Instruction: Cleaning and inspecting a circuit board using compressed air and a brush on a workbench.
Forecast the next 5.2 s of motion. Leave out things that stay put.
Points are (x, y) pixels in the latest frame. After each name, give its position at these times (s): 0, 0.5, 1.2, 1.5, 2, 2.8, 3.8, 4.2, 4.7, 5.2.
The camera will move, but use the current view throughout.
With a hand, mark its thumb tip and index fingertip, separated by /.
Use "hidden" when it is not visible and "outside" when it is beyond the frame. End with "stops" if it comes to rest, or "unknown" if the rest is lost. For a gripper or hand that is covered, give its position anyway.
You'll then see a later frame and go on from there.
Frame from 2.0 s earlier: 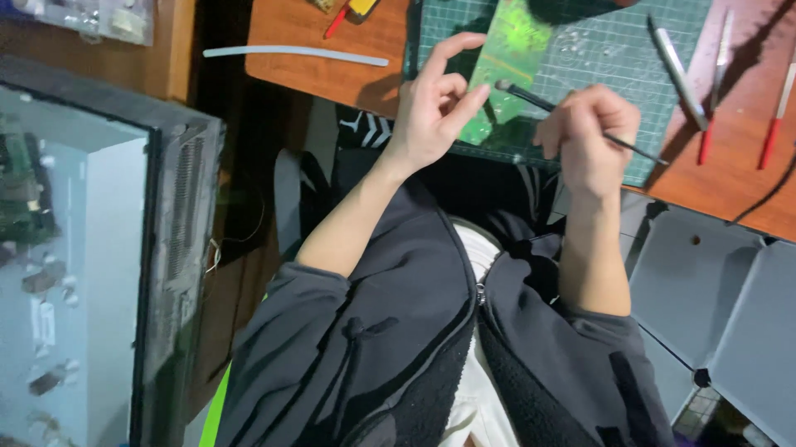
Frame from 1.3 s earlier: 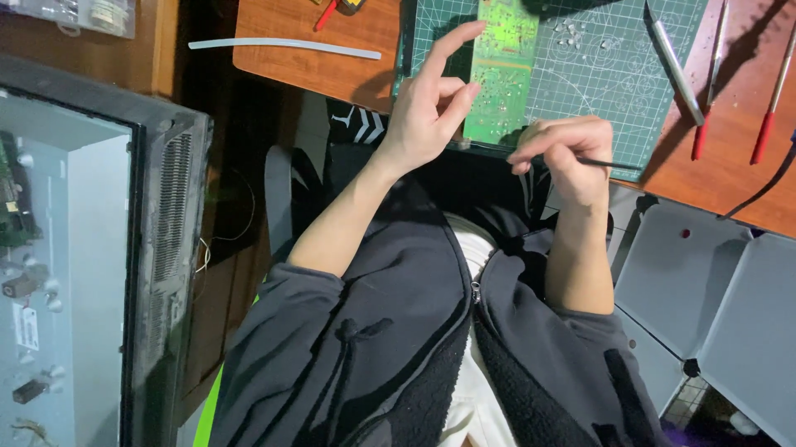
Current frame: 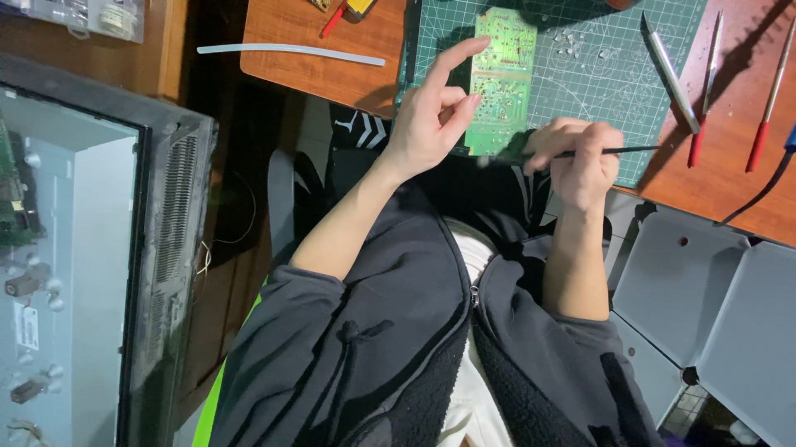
thin black brush: (568, 154) (569, 148) (573, 159) (578, 159) (572, 152) (569, 165) (567, 153) (561, 151) (576, 143) (585, 139)
left hand: (477, 96)/(479, 42) (478, 98)/(484, 48) (475, 94)/(484, 50) (474, 95)/(486, 49) (474, 94)/(486, 50) (477, 93)/(494, 68) (473, 89)/(490, 72) (473, 88)/(490, 73) (473, 88)/(490, 74) (472, 89)/(489, 67)
right hand: (591, 125)/(534, 163) (581, 124)/(526, 153) (598, 127)/(541, 172) (590, 124)/(540, 173) (587, 124)/(537, 158) (552, 132)/(537, 168) (556, 123)/(535, 150) (552, 122)/(534, 153) (551, 121)/(534, 146) (569, 119)/(532, 147)

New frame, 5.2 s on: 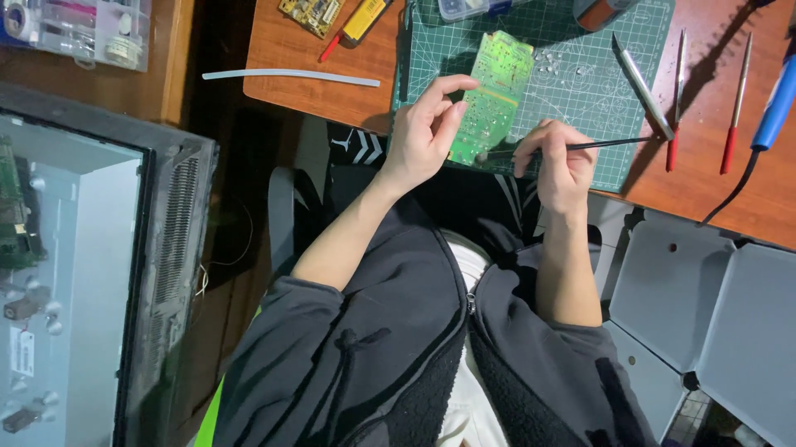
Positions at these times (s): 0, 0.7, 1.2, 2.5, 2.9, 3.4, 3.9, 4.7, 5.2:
thin black brush: (568, 147) (559, 147) (562, 148) (540, 166) (564, 122) (600, 105) (570, 121) stops
left hand: (461, 104)/(476, 84) (468, 110)/(473, 79) (462, 111)/(472, 80) (483, 129)/(482, 78) (480, 125)/(479, 83) (474, 121)/(475, 82) stops
right hand: (552, 129)/(520, 156) (532, 131)/(516, 151) (538, 126)/(521, 136) (520, 135)/(501, 154) (560, 116)/(560, 91) (592, 108)/(596, 100) (568, 108)/(580, 108) (561, 108)/(569, 113) (558, 109)/(566, 116)

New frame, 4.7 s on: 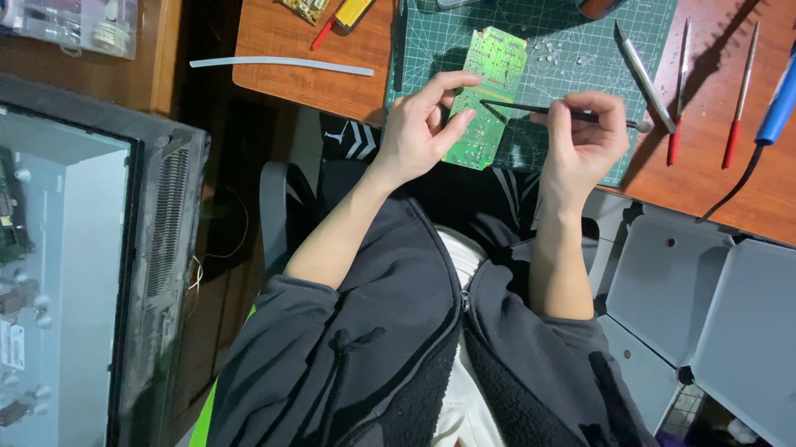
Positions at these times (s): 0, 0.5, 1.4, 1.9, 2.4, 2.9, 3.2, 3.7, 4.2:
thin black brush: (566, 113) (563, 116) (563, 123) (566, 123) (561, 122) (560, 121) (562, 119) (602, 145) (535, 138)
left hand: (471, 115)/(476, 81) (470, 114)/(476, 82) (470, 111)/(475, 81) (470, 113)/(476, 82) (470, 112)/(475, 80) (470, 113)/(474, 79) (469, 113)/(474, 78) (457, 97)/(468, 63) (454, 95)/(462, 54)
right hand: (560, 100)/(568, 105) (557, 101)/(565, 108) (557, 113)/(556, 118) (558, 116)/(557, 118) (551, 117)/(549, 117) (548, 109)/(549, 113) (549, 123)/(585, 98) (553, 116)/(552, 120) (526, 127)/(509, 118)

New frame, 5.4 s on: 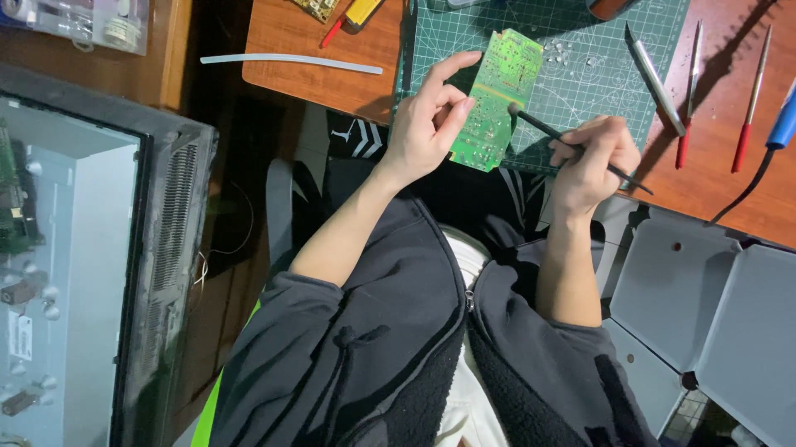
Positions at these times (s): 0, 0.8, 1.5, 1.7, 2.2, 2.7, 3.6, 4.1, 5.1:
green circuit board: (499, 99) (499, 99) (496, 100) (496, 101) (496, 100) (496, 100) (494, 112) stops
thin black brush: (580, 150) (577, 151) (568, 156) (572, 159) (575, 160) (574, 156) (589, 167) (589, 161) (581, 167)
left hand: (470, 100)/(472, 57) (470, 100)/(477, 63) (469, 102)/(481, 66) (470, 103)/(482, 67) (469, 104)/(482, 69) (471, 104)/(484, 72) (470, 104)/(479, 68) (472, 106)/(484, 82) (470, 106)/(483, 84)
right hand: (617, 123)/(567, 141) (619, 160)/(566, 133) (598, 146)/(555, 140) (603, 136)/(553, 145) (609, 141)/(549, 142) (605, 135)/(554, 141) (634, 152)/(565, 149) (617, 127)/(557, 148) (582, 125)/(542, 157)

